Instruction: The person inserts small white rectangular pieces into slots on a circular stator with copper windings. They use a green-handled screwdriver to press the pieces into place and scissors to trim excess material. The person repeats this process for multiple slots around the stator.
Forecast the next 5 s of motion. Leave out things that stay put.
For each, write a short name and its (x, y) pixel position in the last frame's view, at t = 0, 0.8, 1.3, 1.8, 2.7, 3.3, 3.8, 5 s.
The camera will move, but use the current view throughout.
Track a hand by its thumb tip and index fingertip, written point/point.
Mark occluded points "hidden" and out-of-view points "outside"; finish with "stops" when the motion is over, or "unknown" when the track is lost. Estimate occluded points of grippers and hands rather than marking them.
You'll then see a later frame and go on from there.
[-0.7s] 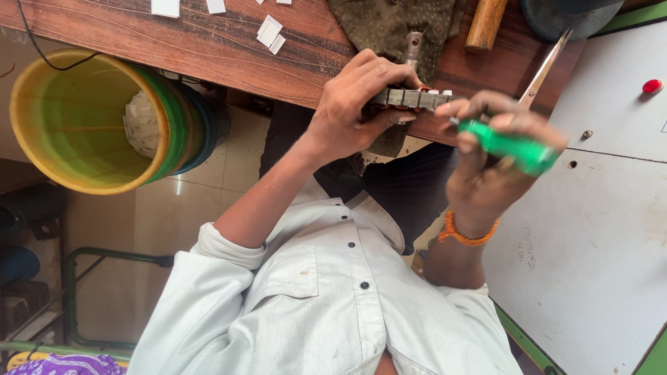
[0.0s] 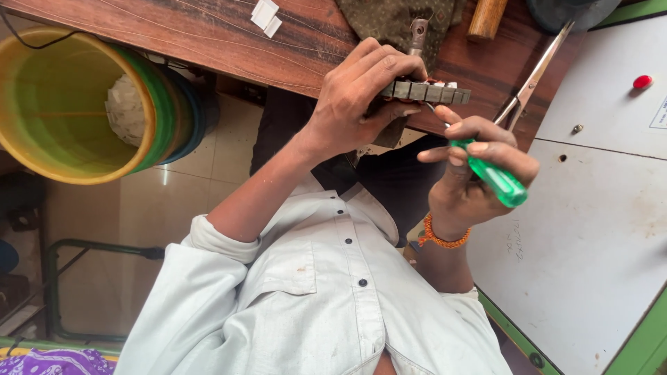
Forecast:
circular stator with copper windings: (417, 90) (397, 101) (402, 106) (413, 98) (409, 105) (403, 117) (405, 107) (416, 88)
green-handled screwdriver: (479, 164) (532, 191) (461, 165) (465, 158) (490, 166) (485, 58) (484, 40) (525, 124)
left hand: (418, 112)/(420, 66) (386, 126)/(387, 90) (392, 130)/(398, 91) (404, 112)/(415, 75) (402, 122)/(412, 87) (386, 136)/(400, 106) (403, 136)/(414, 90) (421, 112)/(430, 71)
right hand: (458, 153)/(485, 140) (527, 194)/(585, 178) (433, 160)/(472, 144) (447, 147)/(469, 135) (496, 165)/(512, 146) (480, 58)/(494, 43) (473, 42)/(497, 21) (508, 127)/(547, 99)

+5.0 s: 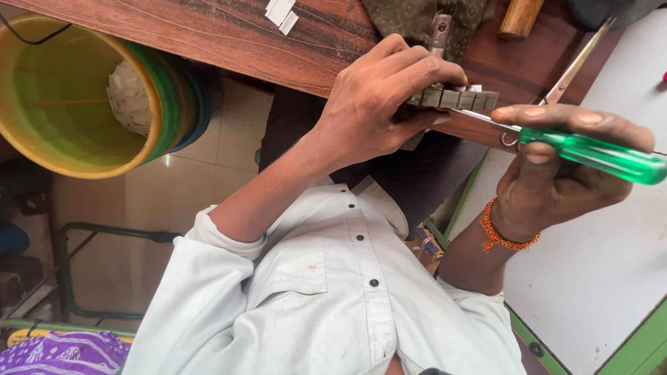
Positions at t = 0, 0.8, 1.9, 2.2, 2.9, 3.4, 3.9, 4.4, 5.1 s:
circular stator with copper windings: (440, 95) (440, 105) (440, 100) (441, 97) (442, 96) (450, 91) (415, 77) (377, 77) (415, 72)
green-handled screwdriver: (558, 143) (511, 176) (537, 166) (528, 171) (536, 162) (523, 179) (558, 155) (462, 152) (457, 164)
left hand: (443, 118)/(458, 79) (451, 130)/(463, 87) (443, 116)/(456, 80) (447, 116)/(457, 81) (452, 117)/(459, 76) (454, 111)/(461, 69) (416, 110)/(416, 35) (359, 143)/(339, 17) (432, 147)/(374, 27)
right hand: (539, 146)/(585, 118) (495, 168)/(526, 160) (537, 173)/(568, 158) (528, 170)/(560, 166) (537, 164)/(565, 152) (517, 172)/(544, 170) (570, 170)/(576, 135) (470, 157)/(484, 118) (449, 164)/(463, 141)

